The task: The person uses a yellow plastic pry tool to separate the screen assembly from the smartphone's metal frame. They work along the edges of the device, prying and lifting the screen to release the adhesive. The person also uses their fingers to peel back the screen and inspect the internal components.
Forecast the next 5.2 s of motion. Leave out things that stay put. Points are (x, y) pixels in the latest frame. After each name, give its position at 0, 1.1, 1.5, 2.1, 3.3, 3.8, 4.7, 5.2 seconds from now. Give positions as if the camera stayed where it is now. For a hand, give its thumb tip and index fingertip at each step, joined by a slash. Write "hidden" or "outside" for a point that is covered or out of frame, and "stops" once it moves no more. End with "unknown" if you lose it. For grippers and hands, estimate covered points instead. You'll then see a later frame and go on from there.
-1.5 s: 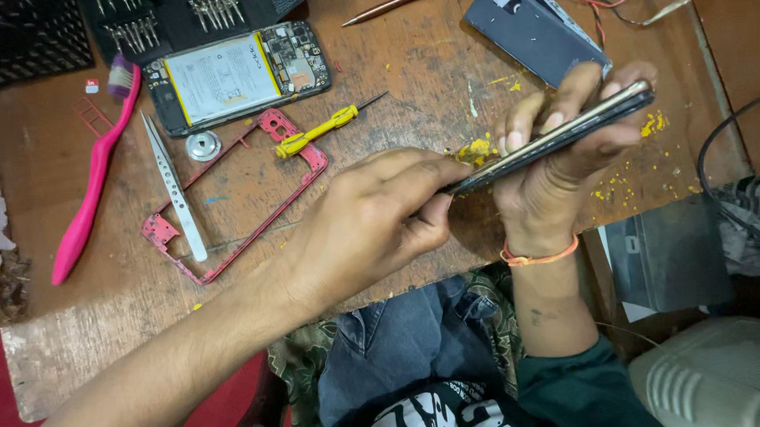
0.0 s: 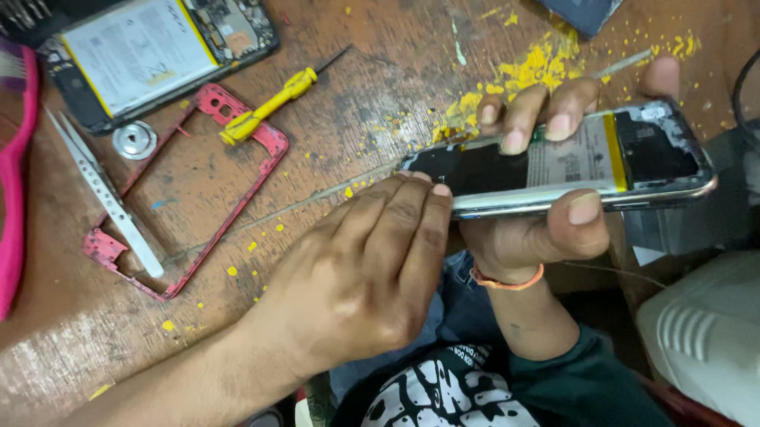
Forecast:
backless smartphone with black film and green tab on battery: (558, 164) (546, 153) (543, 149) (569, 171) (524, 142) (524, 123) (419, 60) (434, 55)
left hand: (426, 244)/(437, 183) (430, 220)/(434, 154) (429, 222)/(426, 154) (410, 232)/(423, 180) (435, 225)/(425, 181) (418, 218)/(415, 164) (375, 141)/(366, 99) (369, 143)/(361, 101)
right hand: (587, 169)/(614, 83) (591, 199)/(631, 113) (595, 190)/(628, 101) (692, 241)/(663, 71) (711, 210)/(604, 94) (683, 215)/(569, 83) (645, 40)/(486, 22) unknown

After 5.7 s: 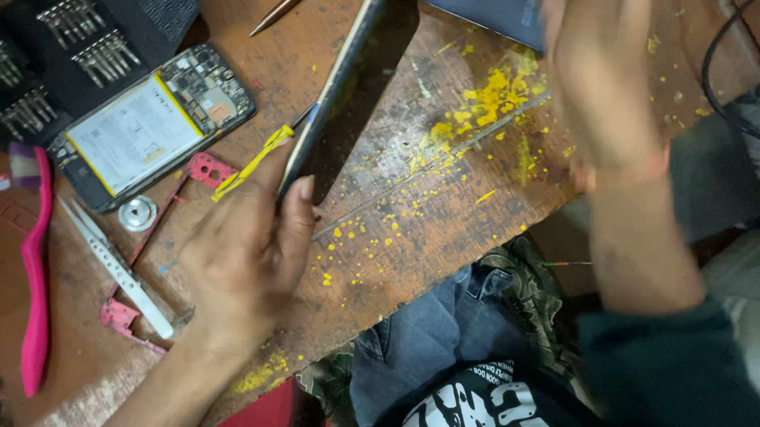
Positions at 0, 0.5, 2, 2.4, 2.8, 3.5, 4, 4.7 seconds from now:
backless smartphone with black film and green tab on battery: (347, 77) (429, 107) (418, 112) (415, 96) (436, 105) (455, 126) (486, 156) (499, 165)
left hand: (311, 183)/(290, 142) (367, 227)/(345, 173) (342, 227)/(304, 147) (339, 233)/(286, 149) (361, 233)/(322, 186) (354, 248)/(320, 249) (357, 253)/(318, 258) (366, 257)/(326, 260)
right hand: (546, 11)/outside (402, 181)/(407, 62) (373, 182)/(407, 94) (398, 157)/(434, 58) (455, 171)/(442, 51) (479, 218)/(480, 51) (522, 242)/(486, 88) (538, 231)/(502, 82)

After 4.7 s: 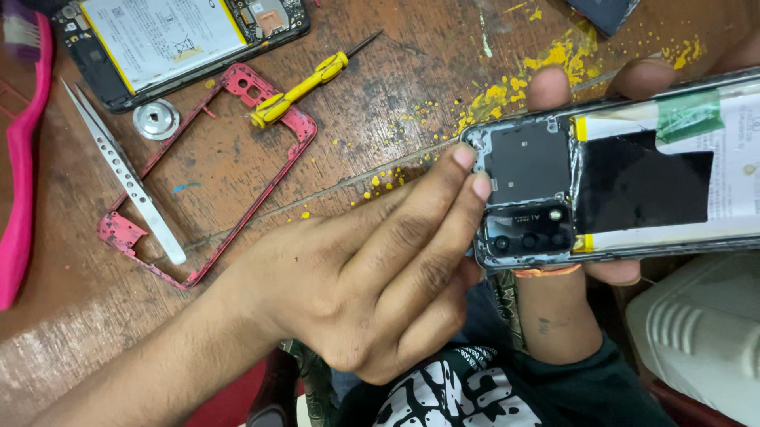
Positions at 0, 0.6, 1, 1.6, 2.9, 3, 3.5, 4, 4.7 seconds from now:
backless smartphone with black film and green tab on battery: (653, 176) (660, 174) (589, 83) (568, 65) (573, 73) (575, 74) (568, 81) (565, 83) (561, 77)
left hand: (467, 250)/(416, 244) (476, 254)/(430, 241) (451, 234)/(474, 174) (435, 206)/(442, 156) (434, 192)/(457, 121) (448, 207)/(455, 147) (462, 231)/(478, 166) (477, 229)/(467, 166) (484, 227)/(457, 164)
right hand: (627, 250)/(646, 82) (652, 181)/(641, 103) (590, 179)/(559, 52) (540, 137)/(541, 35) (609, 122)/(528, 67) (619, 125)/(523, 75) (631, 140)/(521, 50) (633, 137)/(516, 47) (616, 145)/(506, 51)

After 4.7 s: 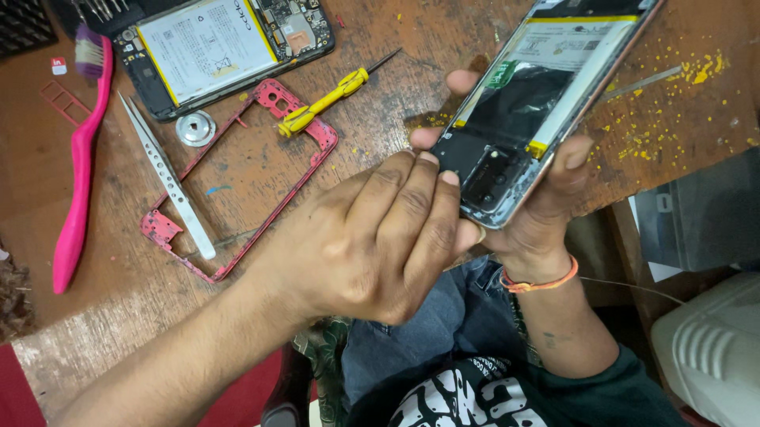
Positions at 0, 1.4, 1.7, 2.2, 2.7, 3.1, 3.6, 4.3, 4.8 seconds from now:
backless smartphone with black film and green tab on battery: (538, 95) (555, 88) (568, 91) (574, 88) (578, 91) (600, 107) (581, 110) (579, 103) (588, 111)
left hand: (474, 225)/(447, 169) (450, 212)/(429, 161) (431, 227)/(432, 141) (422, 217)/(436, 129) (425, 220)/(448, 133) (431, 220)/(439, 144) (420, 211)/(427, 135) (426, 209)/(442, 137) (429, 205)/(447, 137)
right hand: (591, 152)/(499, 75) (553, 153)/(510, 91) (516, 164)/(520, 87) (502, 158)/(522, 87) (520, 150)/(528, 82) (506, 186)/(598, 58) (504, 193)/(595, 63) (520, 162)/(565, 64) (516, 164)/(569, 68)

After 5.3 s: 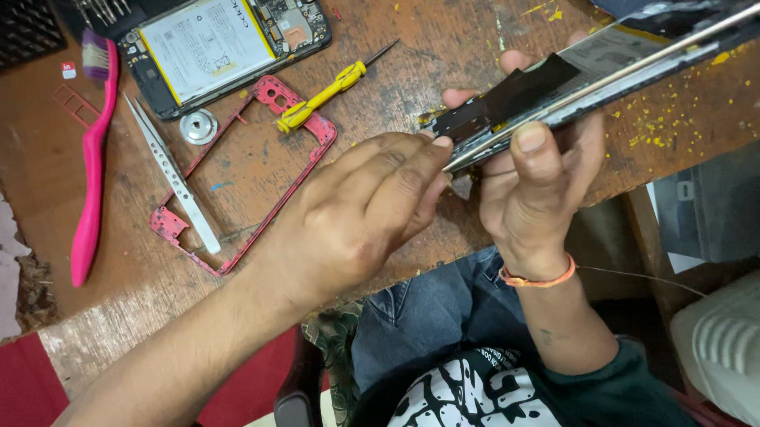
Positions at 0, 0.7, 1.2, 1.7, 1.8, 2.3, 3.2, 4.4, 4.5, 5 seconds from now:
backless smartphone with black film and green tab on battery: (582, 81) (548, 77) (545, 75) (541, 80) (541, 81) (541, 81) (542, 98) (482, 121) (484, 120) (487, 130)
left hand: (437, 190)/(439, 144) (444, 191)/(451, 143) (457, 189)/(466, 144) (443, 191)/(477, 136) (443, 190)/(478, 136) (442, 201)/(464, 148) (461, 170)/(460, 64) (385, 224)/(401, 186) (389, 226)/(404, 191) (400, 240)/(412, 206)
right hand: (529, 136)/(565, 55) (537, 126)/(522, 62) (554, 120)/(503, 80) (565, 114)/(495, 90) (562, 113)/(495, 89) (549, 132)/(505, 79) (462, 164)/(614, 36) (467, 147)/(431, 155) (469, 143)/(436, 149) (477, 169)/(570, 39)

